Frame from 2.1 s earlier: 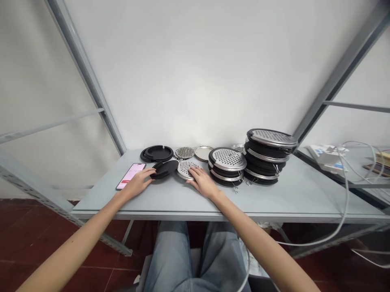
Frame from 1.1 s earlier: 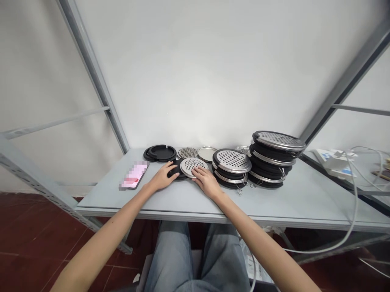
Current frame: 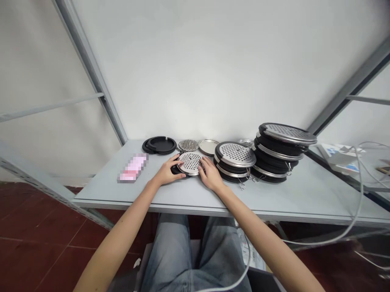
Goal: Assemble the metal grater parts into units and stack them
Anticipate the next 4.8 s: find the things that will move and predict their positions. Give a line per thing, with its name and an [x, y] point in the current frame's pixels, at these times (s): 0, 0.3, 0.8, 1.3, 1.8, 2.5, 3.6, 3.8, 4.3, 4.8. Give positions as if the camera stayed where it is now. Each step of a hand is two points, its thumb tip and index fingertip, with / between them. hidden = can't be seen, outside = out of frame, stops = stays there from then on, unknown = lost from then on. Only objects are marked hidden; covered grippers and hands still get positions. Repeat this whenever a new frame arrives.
black round plastic holder: [182, 166] [183, 167] [184, 168] [185, 167] [186, 167] [185, 167] [186, 167] stops
left hand: [186, 176]/[184, 163] [186, 177]/[183, 159] [185, 177]/[184, 162] [184, 170]/[184, 162] [182, 168]/[181, 156] [178, 163]/[177, 151] [174, 166]/[175, 156] [183, 177]/[181, 158] [184, 180]/[183, 161] [184, 180]/[184, 162]
right hand: [199, 167]/[198, 159] [197, 170]/[196, 163] [197, 174]/[195, 165] [193, 175]/[194, 162] [193, 172]/[195, 160] [192, 173]/[194, 161] [195, 172]/[199, 161] [198, 170]/[202, 160] stops

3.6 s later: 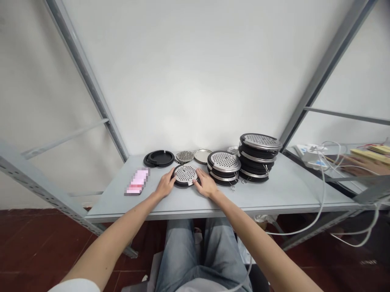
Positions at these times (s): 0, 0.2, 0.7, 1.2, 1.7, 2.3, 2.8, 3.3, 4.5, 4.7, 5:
left hand: [175, 177]/[175, 167] [183, 186]/[180, 170] [185, 188]/[182, 171] [185, 189]/[183, 172] [186, 188]/[182, 172] [185, 188]/[178, 170] [184, 187]/[179, 173] [183, 186]/[179, 174] [180, 181]/[180, 175] [178, 182]/[181, 179] [174, 181]/[176, 183]
right hand: [193, 181]/[196, 170] [196, 178]/[198, 169] [197, 179]/[198, 169] [197, 179]/[198, 171] [193, 181]/[197, 170] [193, 181]/[197, 170] [191, 185]/[195, 172] [193, 187]/[194, 173] [190, 188]/[190, 176] [189, 190]/[190, 172] [188, 189]/[188, 177]

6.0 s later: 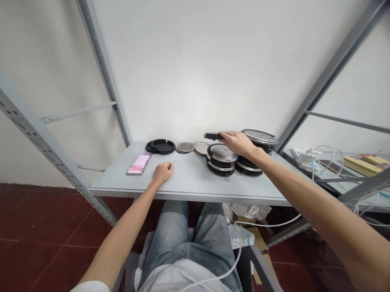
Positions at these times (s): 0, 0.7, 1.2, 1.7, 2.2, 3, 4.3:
black round plastic holder: [221, 136] [224, 149] stops
perforated round metal grater lid: [221, 134] [224, 146] stops
black round plastic holder: [163, 146] [163, 146] [163, 146] [163, 146] [163, 146] [164, 145] [182, 144]
left hand: [172, 165]/[172, 169] [172, 165]/[172, 169] [177, 169]/[177, 164] [176, 169]/[177, 164] [176, 168]/[176, 164] [157, 154]/[160, 147] [184, 154]/[186, 150]
right hand: [220, 139]/[220, 139] [226, 154]/[225, 152] [227, 159]/[224, 152] [209, 172]/[204, 163] [188, 166]/[188, 164] [190, 167]/[190, 164] [192, 166]/[191, 165]

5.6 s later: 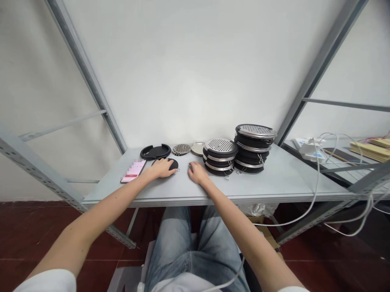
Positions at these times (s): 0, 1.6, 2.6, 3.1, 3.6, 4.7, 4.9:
black round plastic holder: [165, 166] [155, 169] stops
shallow round metal tray: [199, 148] [197, 146] [187, 165] [186, 168] stops
left hand: [177, 170]/[173, 163] [175, 170]/[177, 169] [173, 167]/[174, 161] [177, 171]/[179, 171] stops
right hand: [190, 169]/[188, 165] [191, 153]/[192, 150] [189, 176]/[183, 171] [186, 166]/[186, 163] [179, 157]/[183, 157] [181, 159]/[185, 154] [182, 158]/[185, 153]

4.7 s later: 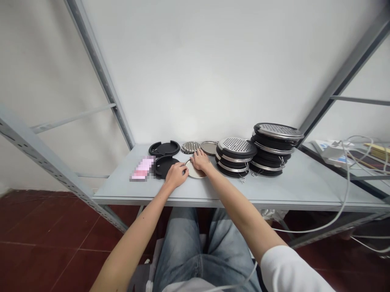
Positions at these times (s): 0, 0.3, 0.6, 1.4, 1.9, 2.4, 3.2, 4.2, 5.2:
round toothed metal grid disc: [191, 147] [191, 147] [191, 146] [194, 147] [198, 158] [197, 164] [197, 165] [195, 169] [195, 170]
left hand: [187, 169]/[189, 170] [188, 168]/[189, 169] [187, 167]/[189, 168] [184, 165]/[186, 162] [183, 164]/[186, 162] [187, 167]/[188, 170] stops
right hand: [191, 157]/[195, 152] [192, 156]/[195, 151] [197, 154]/[194, 147] [205, 157]/[199, 147] [206, 165]/[202, 155] [206, 165]/[202, 161] [206, 163]/[205, 162] [205, 168]/[203, 167] [205, 167]/[202, 167]

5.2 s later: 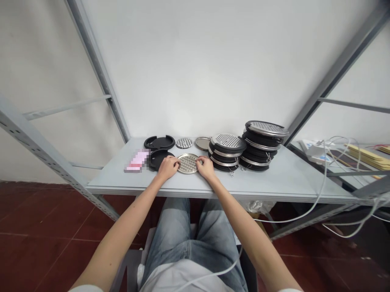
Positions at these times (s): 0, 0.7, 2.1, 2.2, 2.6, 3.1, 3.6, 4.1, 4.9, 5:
left hand: [177, 163]/[181, 163] [177, 163]/[182, 163] [186, 161]/[186, 160] [186, 161]/[187, 159] [186, 162]/[188, 158] [187, 162]/[187, 158] [192, 170]/[187, 156] [193, 171]/[189, 159] stops
right hand: [198, 161]/[195, 161] [198, 162]/[196, 160] [193, 162]/[195, 155] [193, 161]/[195, 155] [191, 157]/[196, 153] [191, 157]/[195, 155] [193, 157]/[195, 154] [193, 157]/[195, 155] [190, 155]/[194, 155] [190, 155]/[194, 155]

